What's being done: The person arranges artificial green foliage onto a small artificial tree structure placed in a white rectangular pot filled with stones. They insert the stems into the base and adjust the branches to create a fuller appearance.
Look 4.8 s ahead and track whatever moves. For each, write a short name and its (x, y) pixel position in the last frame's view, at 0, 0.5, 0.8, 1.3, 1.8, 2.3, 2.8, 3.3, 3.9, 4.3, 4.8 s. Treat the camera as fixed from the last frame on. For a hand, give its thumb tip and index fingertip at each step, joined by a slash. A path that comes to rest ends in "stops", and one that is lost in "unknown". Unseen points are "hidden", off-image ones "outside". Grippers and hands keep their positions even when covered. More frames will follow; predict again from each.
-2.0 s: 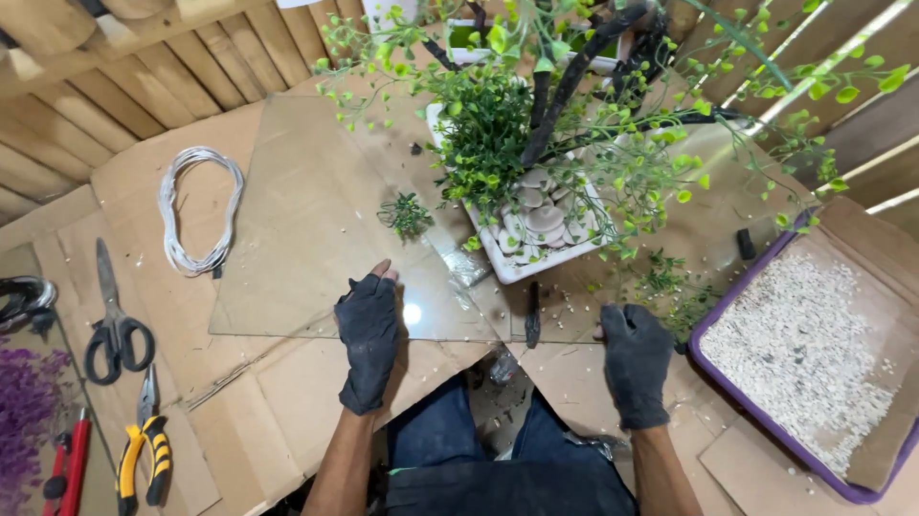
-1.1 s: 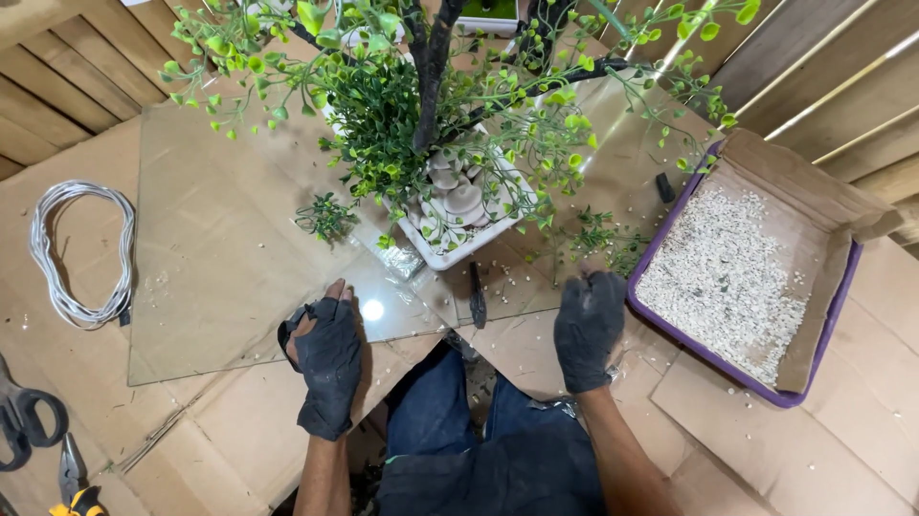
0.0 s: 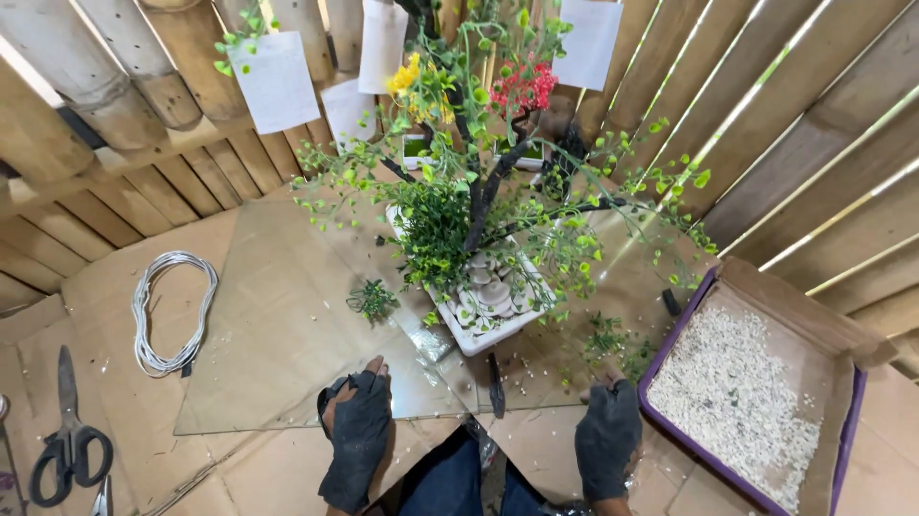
artificial green sprig with round leaves: (605, 351) (610, 351) (602, 357) (625, 371) (651, 401) (597, 442) (595, 333) (597, 330) (667, 293) (764, 130) (649, 62)
left hand: (353, 383)/(370, 364) (379, 371)/(381, 360) (379, 372)/(383, 360) (384, 376)/(383, 357) (468, 424)/(464, 434) (519, 465)/(525, 465) (512, 400)/(518, 393) (518, 389)/(521, 381) (557, 343)/(573, 354) (530, 242)/(525, 203) (531, 188)/(518, 142)
right hand: (603, 388)/(602, 375) (605, 388)/(609, 377) (597, 382)/(597, 378) (601, 380)/(607, 385) (570, 407)/(579, 396) (532, 456)/(549, 446) (548, 406)/(547, 379) (547, 387)/(547, 371) (576, 342)/(585, 349) (646, 191)/(649, 192) (567, 121)/(574, 123)

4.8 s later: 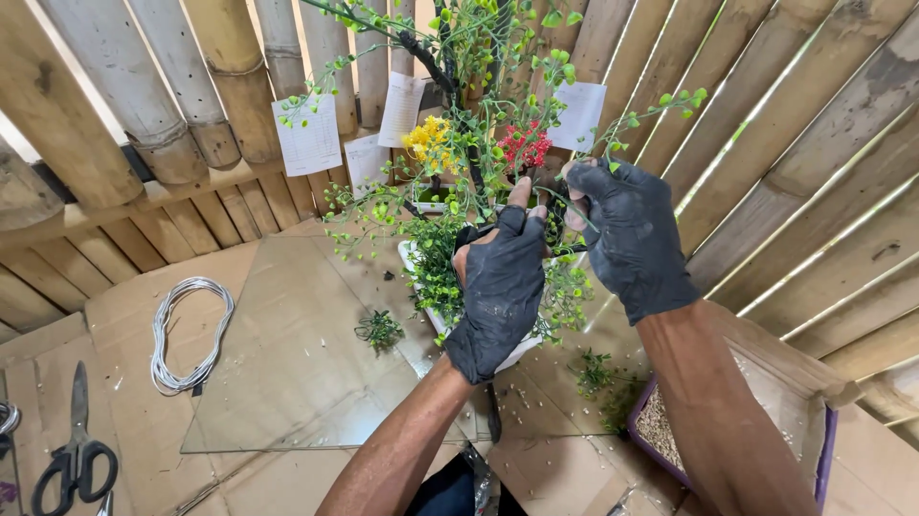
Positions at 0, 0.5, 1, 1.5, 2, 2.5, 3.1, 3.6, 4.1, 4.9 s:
artificial green sprig with round leaves: (626, 136) (607, 136) (610, 133) (616, 136) (608, 131) (611, 130) (620, 135) (614, 133) (610, 143) (608, 131)
left hand: (535, 228)/(524, 192) (551, 217)/(530, 225) (557, 224)/(529, 227) (549, 222)/(533, 231) (548, 224)/(532, 231) (547, 226)/(528, 230) (548, 224)/(525, 224) (548, 226)/(523, 223) (548, 222)/(526, 209) (478, 222)/(491, 191)

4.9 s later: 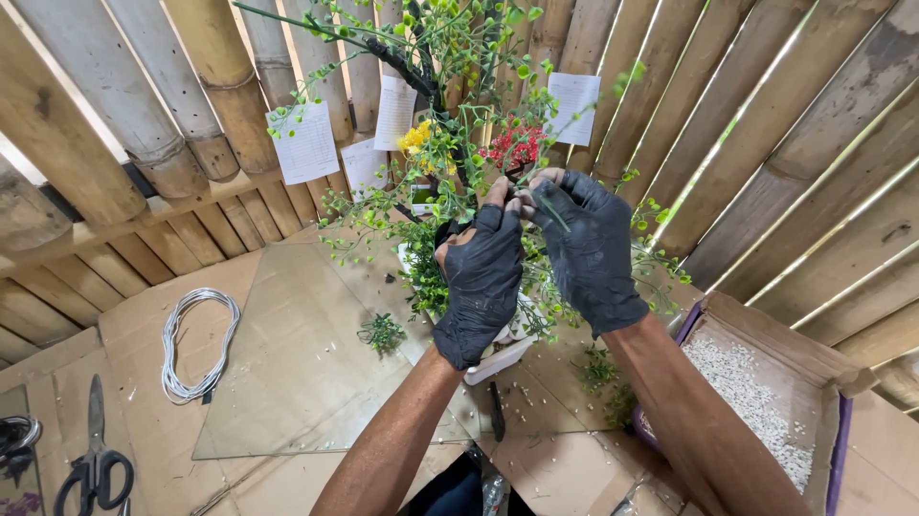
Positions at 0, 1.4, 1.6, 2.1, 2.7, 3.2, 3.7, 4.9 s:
artificial green sprig with round leaves: (582, 126) (562, 120) (564, 116) (570, 120) (576, 121) (559, 118) (569, 113) (590, 118)
left hand: (467, 223)/(478, 191) (517, 229)/(510, 215) (522, 232)/(508, 211) (524, 232)/(509, 212) (524, 236)/(509, 215) (516, 226)/(498, 217) (516, 239)/(512, 218) (516, 211)/(509, 188)
right hand: (533, 176)/(533, 169) (508, 176)/(504, 184) (508, 177)/(501, 186) (502, 181)/(494, 188) (498, 176)/(491, 185) (504, 190)/(492, 179) (519, 194)/(508, 170) (542, 169)/(529, 165)

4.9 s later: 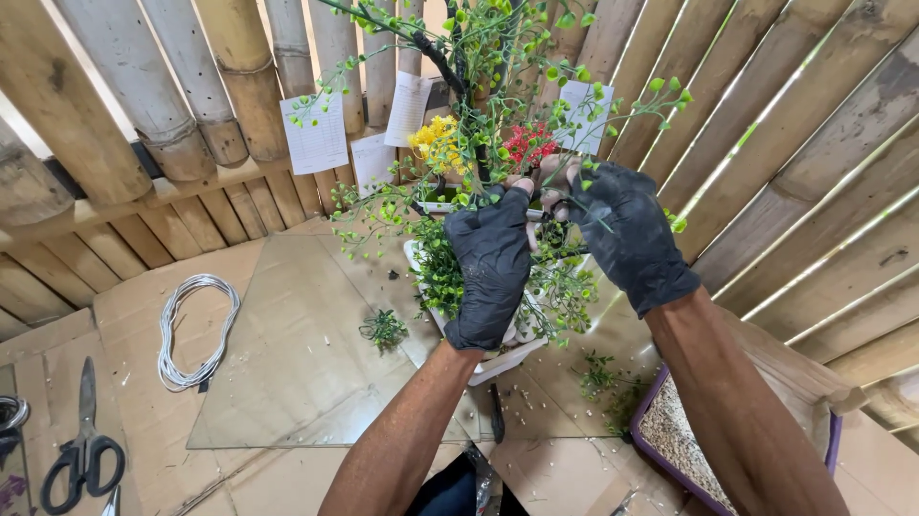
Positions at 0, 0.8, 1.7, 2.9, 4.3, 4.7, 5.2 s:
left hand: (534, 214)/(527, 191) (547, 225)/(521, 185) (524, 227)/(525, 246) (434, 352)/(426, 328) (425, 413)/(423, 397) (418, 419)/(425, 399) (425, 415)/(425, 399)
right hand: (568, 173)/(554, 168) (564, 164)/(561, 168) (574, 167)/(570, 166) (599, 405)/(580, 414) (552, 409)/(558, 442) stops

